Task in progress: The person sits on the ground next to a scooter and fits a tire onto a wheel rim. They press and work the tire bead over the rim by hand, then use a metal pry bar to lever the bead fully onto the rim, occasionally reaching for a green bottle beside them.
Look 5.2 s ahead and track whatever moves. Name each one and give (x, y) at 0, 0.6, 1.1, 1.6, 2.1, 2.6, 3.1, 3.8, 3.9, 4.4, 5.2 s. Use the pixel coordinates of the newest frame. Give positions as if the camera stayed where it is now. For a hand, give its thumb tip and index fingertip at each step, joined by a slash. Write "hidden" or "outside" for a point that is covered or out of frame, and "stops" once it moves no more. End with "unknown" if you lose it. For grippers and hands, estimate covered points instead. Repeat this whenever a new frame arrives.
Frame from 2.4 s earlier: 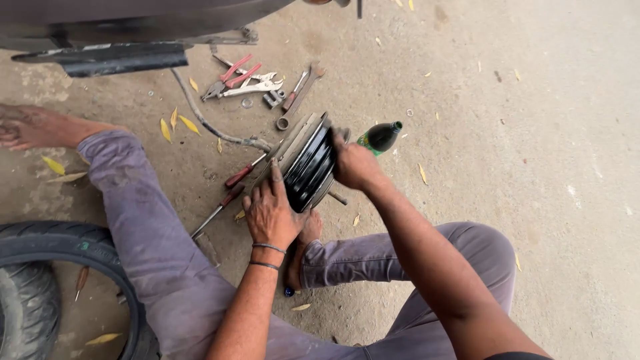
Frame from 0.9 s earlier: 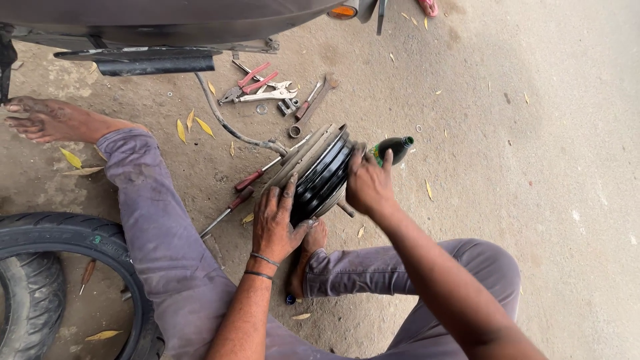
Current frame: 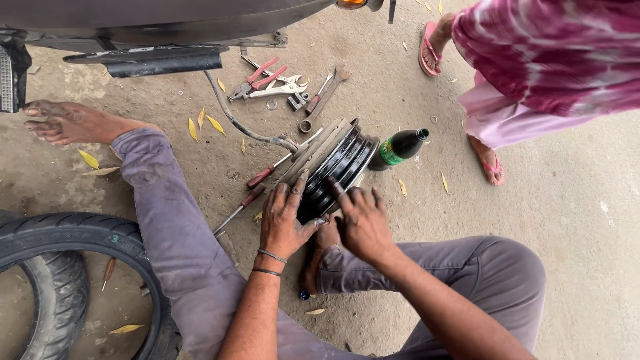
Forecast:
black wheel rim with hub motor: (328, 170) (335, 167) (336, 166) (339, 161) (339, 162) (338, 165) (330, 174) (318, 177) (318, 181) (324, 182) (356, 181)
red-handled flat screwdriver: (283, 159) (283, 159) (283, 159) (283, 159) (283, 159) (283, 159) (283, 159) (283, 159) (285, 169) (286, 179) (282, 191)
red-handled metal pry bar: (239, 209) (239, 209) (239, 209) (239, 209) (239, 209) (239, 209) (239, 209) (239, 209) (239, 223) (243, 221) (262, 219)
left hand: (319, 222)/(303, 171) (323, 223)/(305, 173) (323, 223)/(305, 172) (328, 223)/(307, 170) (327, 224)/(307, 172) (330, 218)/(307, 170) (325, 222)/(301, 180) (263, 197)/(261, 184) (262, 202)/(260, 191) (266, 197)/(260, 193) (260, 215)/(259, 217)
right hand: (339, 219)/(337, 180) (330, 236)/(326, 196) (341, 222)/(320, 188) (354, 209)/(325, 187) (347, 225)/(328, 204) (367, 179)/(368, 166) (336, 175)/(346, 148) (330, 173)/(331, 147) (331, 175)/(333, 149) (338, 175)/(336, 148) (361, 177)/(360, 147)

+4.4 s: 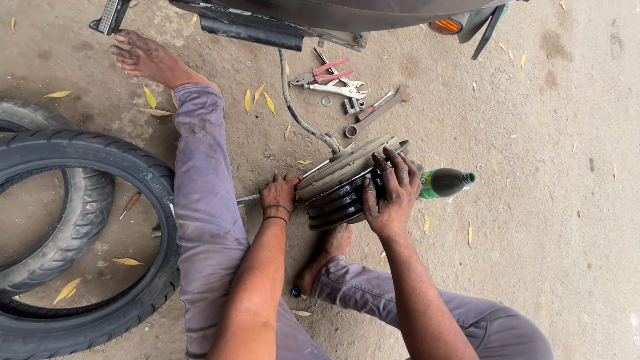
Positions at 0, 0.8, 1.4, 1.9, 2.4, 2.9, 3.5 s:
black wheel rim with hub motor: (352, 184) (384, 193) (368, 186) (365, 209) (392, 233) (381, 194) (369, 192)
red-handled flat screwdriver: (312, 171) (305, 182) (297, 163) (272, 197) (280, 265) (280, 265) hidden
red-handled metal pry bar: (260, 196) (281, 201) (283, 181) (267, 236) (313, 352) (291, 291) hidden
left hand: (287, 182)/(283, 176) (276, 196)/(275, 198) (272, 175)/(275, 176) (263, 232)/(260, 233) (286, 247)/(273, 237) (271, 71)/(270, 46) (253, 70)/(256, 36)
right hand: (367, 182)/(375, 156) (389, 191)/(399, 162) (380, 186)/(387, 161) (378, 203)/(385, 175) (398, 227)/(408, 199) (373, 200)/(387, 170) (362, 198)/(375, 169)

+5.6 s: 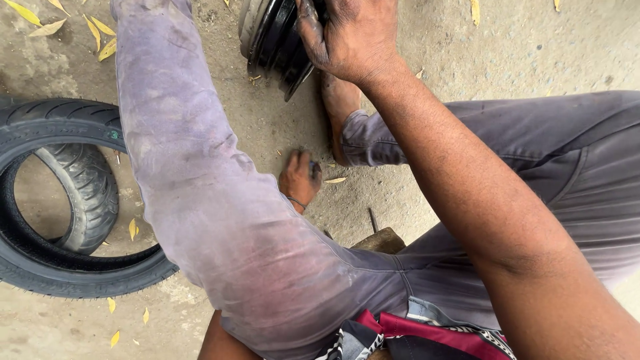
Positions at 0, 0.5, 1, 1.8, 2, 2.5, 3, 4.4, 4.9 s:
black wheel rim with hub motor: hidden hidden (287, 24) (207, 33) (190, 47) (203, 39) (217, 31) (287, 47) (394, 120)
blue bottle cap: (314, 168) hidden hidden hidden hidden hidden hidden hidden (257, 327)
left hand: (311, 163)/(312, 151) (290, 160)/(289, 152) (287, 149)/(287, 144) (271, 134)/(273, 131) (262, 147)/(260, 141) (272, 139)/(269, 131) (271, 127)/(266, 118) (221, 268)/(212, 269) (211, 298)/(203, 300)

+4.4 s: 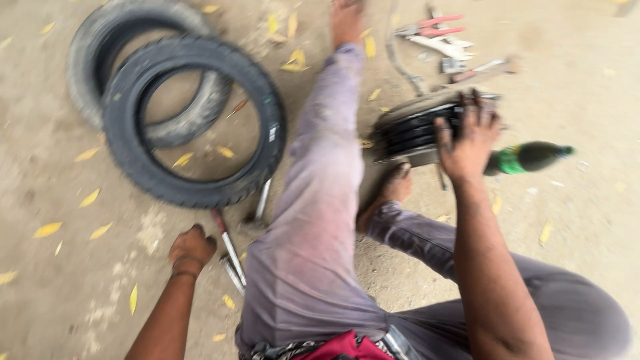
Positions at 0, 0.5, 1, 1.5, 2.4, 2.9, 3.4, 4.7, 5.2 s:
black wheel rim with hub motor: (430, 128) (461, 190) (461, 190) (444, 125) (438, 109) (416, 113) (410, 108) (371, 113) (380, 117)
left hand: (213, 239)/(202, 235) (209, 243)/(201, 240) (329, 144)/(313, 127) (395, 159)/(401, 95) (404, 114)/(397, 66) (365, 120)/(364, 72) (353, 111)/(363, 65) (320, 111)/(331, 71) (333, 111)/(341, 82)
right hand: (444, 123)/(467, 95) (607, 209)/(631, 191) (575, 183)/(589, 168) (473, 132)/(490, 132) (424, 111)/(446, 85) (448, 122)/(473, 101) (436, 122)/(480, 91) (404, 142)/(421, 107) (419, 139)/(427, 109)

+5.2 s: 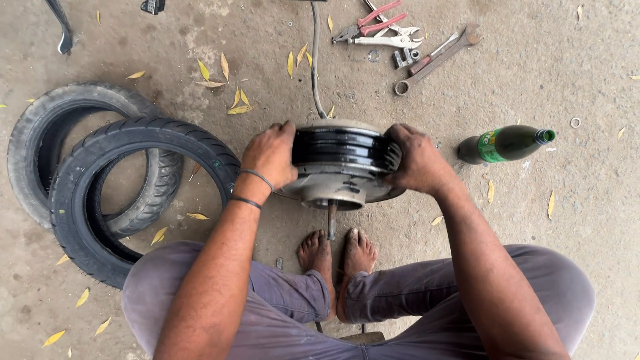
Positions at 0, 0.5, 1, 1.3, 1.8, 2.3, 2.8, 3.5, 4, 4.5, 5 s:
black wheel rim with hub motor: (338, 163) (342, 133) (347, 131) (345, 151) stops
new black tire: (148, 204) (148, 204) (148, 204) (148, 204) (148, 204) (148, 204) (126, 204) (196, 132) (240, 142) (359, 199) (360, 168)
left hand: (288, 165)/(287, 132) (296, 127)/(281, 79) (303, 131)/(282, 83) (295, 113)/(274, 73) (144, 223)/(130, 214) (108, 276)/(109, 274) (43, 282)/(65, 251) (156, 114)/(157, 117) (204, 123)/(219, 115) (398, 232)/(394, 185) (324, 160)/(317, 145)
right hand: (387, 176)/(388, 140) (396, 138)/(404, 100) (400, 136)/(428, 94) (454, 129)/(479, 90) (521, 178)/(532, 162) (486, 183)/(496, 171) (471, 191)/(478, 176) (504, 206)/(507, 190) (511, 218)/(516, 205) (514, 226)/(520, 210) (539, 206)/(552, 195)

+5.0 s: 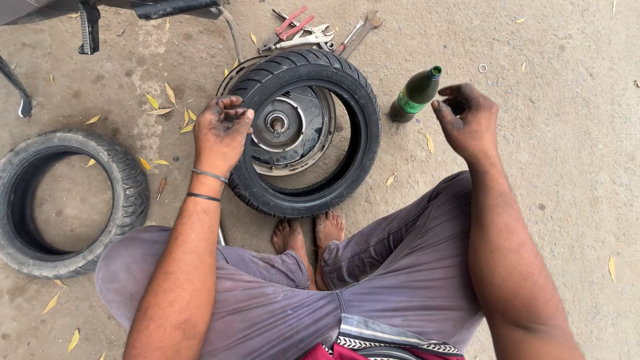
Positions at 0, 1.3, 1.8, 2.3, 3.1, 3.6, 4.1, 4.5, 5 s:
new black tire: (300, 133) hidden hidden hidden (302, 132) (302, 132) (300, 135) (320, 119) (325, 116)
green plastic bottle: (415, 95) (444, 122) (453, 128) (450, 133) stops
right hand: (436, 106)/(443, 95) (473, 133)/(478, 141) (481, 121)/(485, 119) (479, 126)/(484, 123) (476, 124)/(482, 121) (502, 114)/(497, 115) (490, 85)/(479, 77) (372, 177)/(369, 150) (363, 194)/(351, 159)

